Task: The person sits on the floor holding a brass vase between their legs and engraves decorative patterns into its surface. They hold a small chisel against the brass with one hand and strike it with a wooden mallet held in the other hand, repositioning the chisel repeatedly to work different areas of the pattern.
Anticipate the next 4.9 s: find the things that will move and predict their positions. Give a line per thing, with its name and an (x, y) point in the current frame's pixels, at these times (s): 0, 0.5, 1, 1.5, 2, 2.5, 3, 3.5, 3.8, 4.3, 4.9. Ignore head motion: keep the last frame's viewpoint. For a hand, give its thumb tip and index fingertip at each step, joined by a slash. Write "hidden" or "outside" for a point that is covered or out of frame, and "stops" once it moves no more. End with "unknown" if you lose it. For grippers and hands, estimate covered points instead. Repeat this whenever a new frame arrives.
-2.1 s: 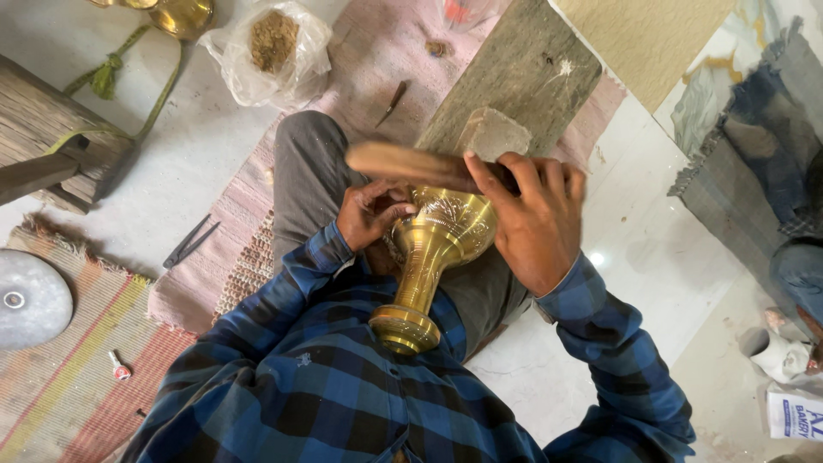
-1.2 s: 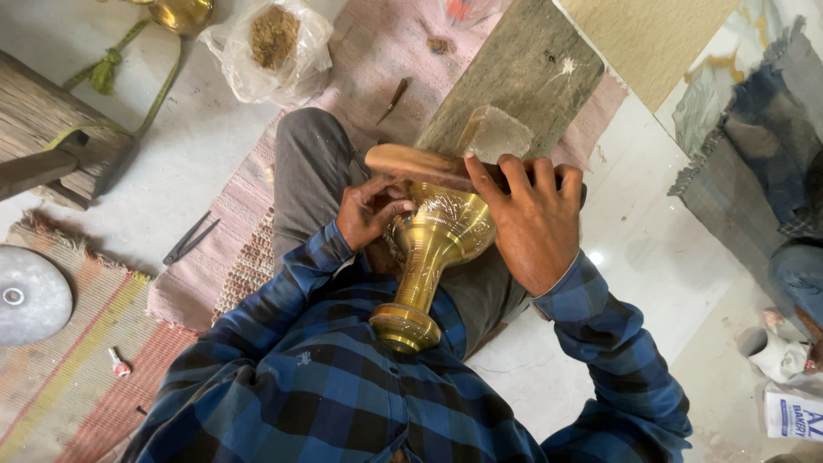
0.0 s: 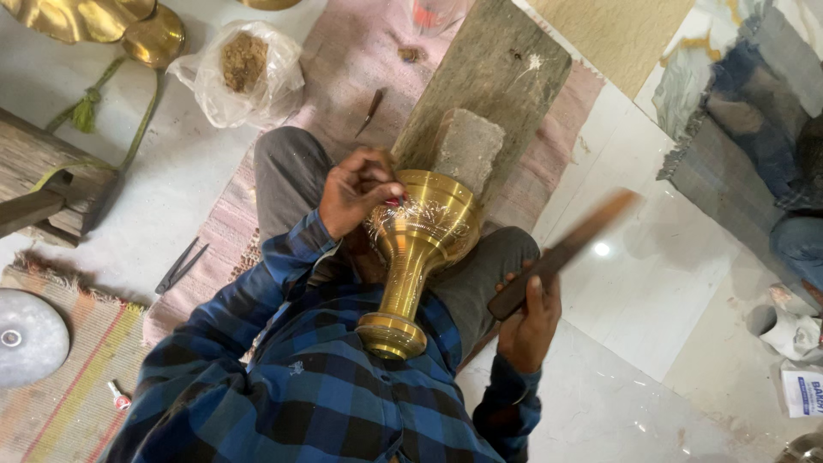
wooden mallet stick: (562, 255) (486, 241) (494, 190) (482, 179) (501, 197) (511, 201) (538, 156) (498, 182) (512, 170) (547, 157) (506, 183)
small chisel: (391, 180) (448, 197) (453, 197) (456, 197) (456, 189) (459, 191) (458, 195) stops
left hand: (399, 187)/(394, 163) (447, 217)/(465, 185) (446, 214)/(468, 185) (446, 214)/(464, 186) (454, 205)/(471, 169) (453, 211)/(472, 177) (453, 211)/(472, 178) (457, 213)/(475, 179) (460, 215)/(479, 180) (458, 213)/(476, 180) (457, 217)/(482, 185)
right hand: (532, 276)/(540, 254) (490, 279)/(513, 243) (537, 232)/(537, 177) (536, 229)/(521, 168) (526, 242)/(532, 210) (545, 228)/(551, 214) (531, 207)/(539, 196) (526, 209)/(538, 194) (526, 208)/(535, 196) (519, 205)/(534, 196) (515, 209)/(527, 203)

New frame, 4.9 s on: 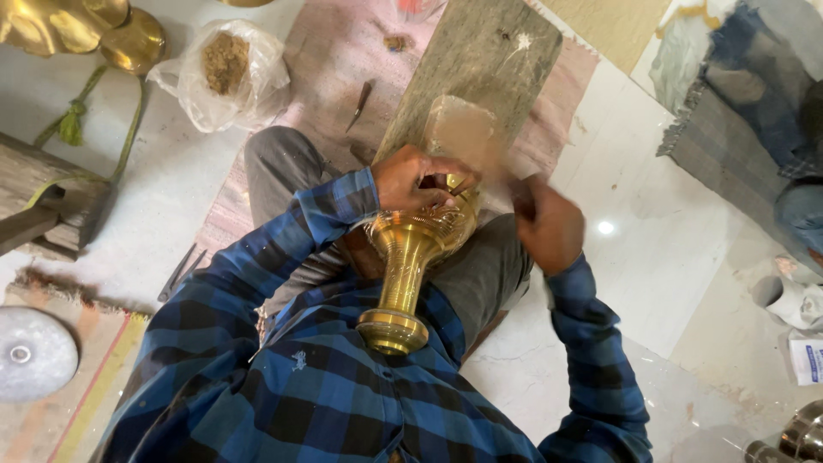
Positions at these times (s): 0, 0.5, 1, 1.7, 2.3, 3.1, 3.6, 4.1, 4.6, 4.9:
wooden mallet stick: (502, 170) (493, 199) (547, 166) (526, 176) (509, 187) (513, 168) (500, 199) (526, 150) (506, 168) (507, 194)
small chisel: (459, 188) (453, 164) (466, 170) (466, 171) (462, 168) (463, 169) (452, 169) (451, 170) (451, 173) (453, 165)
left hand: (454, 208)/(477, 174) (455, 182)/(471, 148) (470, 193)/(484, 150) (464, 192)/(477, 161) (460, 194)/(482, 160) (461, 192)/(481, 157) (450, 195)/(475, 160) (453, 196)/(477, 160) (452, 200)/(471, 164) (452, 186)/(472, 163)
right hand: (513, 195)/(524, 189) (490, 236)/(509, 218) (526, 205)/(539, 197) (533, 202)/(544, 194) (527, 218)/(535, 193) (528, 202)/(540, 186) (528, 236)/(532, 213) (525, 185)/(537, 166) (534, 200)/(539, 184) (528, 236)/(538, 219)

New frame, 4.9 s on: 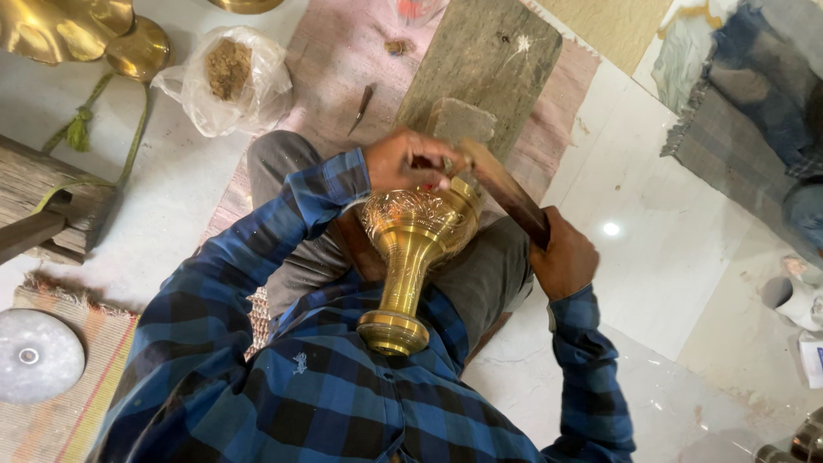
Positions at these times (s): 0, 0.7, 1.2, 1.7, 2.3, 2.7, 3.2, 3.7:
wooden mallet stick: (509, 195) (480, 251) (575, 260) (526, 246) (515, 249) (498, 248) (580, 234) (531, 253)
small chisel: (454, 167) (470, 201) (475, 208) (475, 209) (482, 201) stops
left hand: (453, 188)/(473, 166) (456, 215)/(487, 198) (457, 211)/(491, 204) (456, 216)/(486, 208) (464, 213)/(493, 195) stops
right hand: (531, 237)/(540, 221) (473, 276)/(494, 271) (514, 267)/(524, 262) (505, 261)/(518, 260) (494, 276)/(510, 271) (499, 279)/(519, 264) (514, 260)/(524, 256) (514, 257)/(524, 256)

